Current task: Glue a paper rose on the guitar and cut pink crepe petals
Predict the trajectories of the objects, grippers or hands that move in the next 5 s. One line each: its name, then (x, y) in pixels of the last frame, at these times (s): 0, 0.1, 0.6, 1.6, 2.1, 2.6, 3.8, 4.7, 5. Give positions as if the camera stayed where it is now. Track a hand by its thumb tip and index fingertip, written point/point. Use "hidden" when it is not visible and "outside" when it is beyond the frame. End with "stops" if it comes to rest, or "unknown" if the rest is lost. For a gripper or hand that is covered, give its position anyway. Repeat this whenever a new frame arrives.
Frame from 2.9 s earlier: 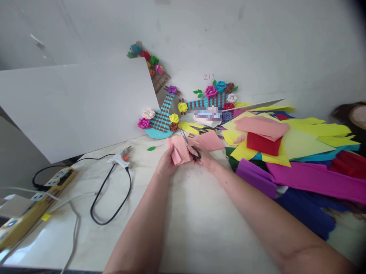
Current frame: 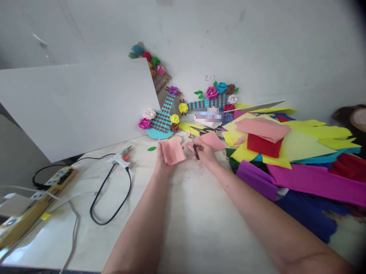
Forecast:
black-handled scissors: (196, 149) (194, 149) (191, 150) (194, 168) stops
pink crepe paper square: (173, 151) (172, 151) (161, 147) (170, 146) (181, 150) (183, 148) (184, 148) (188, 146) (197, 141)
left hand: (160, 142)/(174, 140) (159, 142)/(173, 140) (148, 144)/(159, 136) (165, 148)/(167, 142) (178, 151)/(183, 146) (179, 147)/(179, 150) (180, 146)/(181, 148) (181, 144)/(179, 152) (176, 143)/(178, 151)
right hand: (190, 147)/(192, 148) (189, 149)/(192, 149) (190, 153)/(192, 148) (189, 154)/(191, 158) (188, 150)/(195, 154) (193, 152)/(196, 154) (187, 156)/(188, 152) (187, 154)/(187, 152) unknown

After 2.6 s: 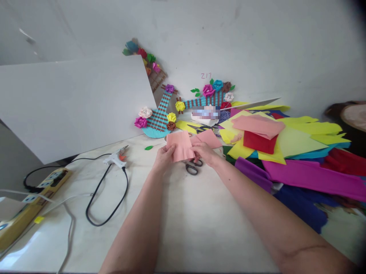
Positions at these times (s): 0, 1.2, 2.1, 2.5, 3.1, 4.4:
black-handled scissors: (192, 167) (192, 167) (192, 167) (192, 167) (194, 166) (206, 155)
pink crepe paper square: (180, 146) (181, 146) (185, 145) (194, 139) (208, 130) hidden
left hand: (176, 145)/(176, 149) (177, 145)/(178, 147) (178, 142)/(176, 151) (173, 141)/(175, 149) (199, 170)/(194, 162) (194, 159)/(196, 152)
right hand: (190, 150)/(193, 152) (184, 154)/(185, 150) (184, 152)/(184, 150) unknown

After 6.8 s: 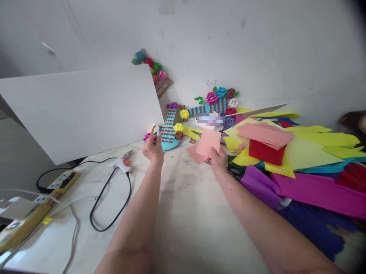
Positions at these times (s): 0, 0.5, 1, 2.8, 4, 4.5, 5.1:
pink crepe paper square: (209, 143) (209, 143) (209, 144) hidden (192, 145) (197, 143) (186, 152)
long pink crepe paper strip: (195, 155) (195, 155) (195, 155) (190, 159) (176, 159) (178, 160) (203, 156)
roll of tape: (153, 134) (142, 150) (140, 146) stops
left hand: (159, 136)/(157, 138) (150, 152)/(148, 152) (149, 151)/(151, 150) (175, 158)/(171, 153) unknown

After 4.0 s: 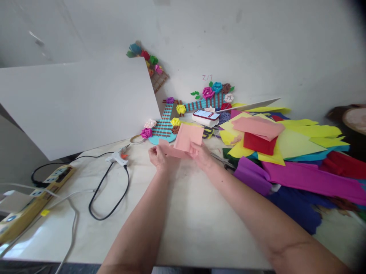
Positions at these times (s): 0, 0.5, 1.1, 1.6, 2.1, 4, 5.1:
pink crepe paper square: (189, 138) (194, 136) (183, 145) (183, 145) (174, 143) (174, 149) (175, 149)
long pink crepe paper strip: (173, 151) (175, 152) (199, 148) (200, 148) (190, 151) (196, 148) (197, 149)
right hand: (191, 142)/(189, 138) (194, 141)/(194, 137) (185, 149)/(183, 146) (183, 149)/(182, 148) (194, 146)/(193, 148) (222, 139)/(220, 136) (214, 146)/(212, 144)

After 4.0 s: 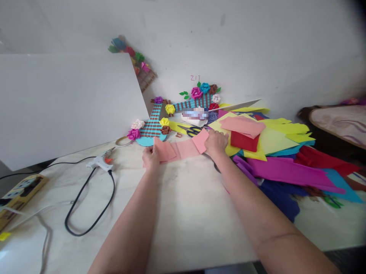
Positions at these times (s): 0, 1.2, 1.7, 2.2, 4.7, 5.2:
long pink crepe paper strip: (186, 148) (187, 149) (192, 147) stops
left hand: (155, 146)/(156, 149) (156, 147)/(157, 149) (155, 146)/(157, 149) (161, 141)/(161, 145) (151, 154)/(151, 157) (147, 158)/(150, 154)
right hand: (210, 138)/(209, 135) (203, 146)/(202, 144) (220, 134)/(219, 131) (185, 139)/(183, 145) (167, 145)/(165, 142) (163, 151)/(162, 148)

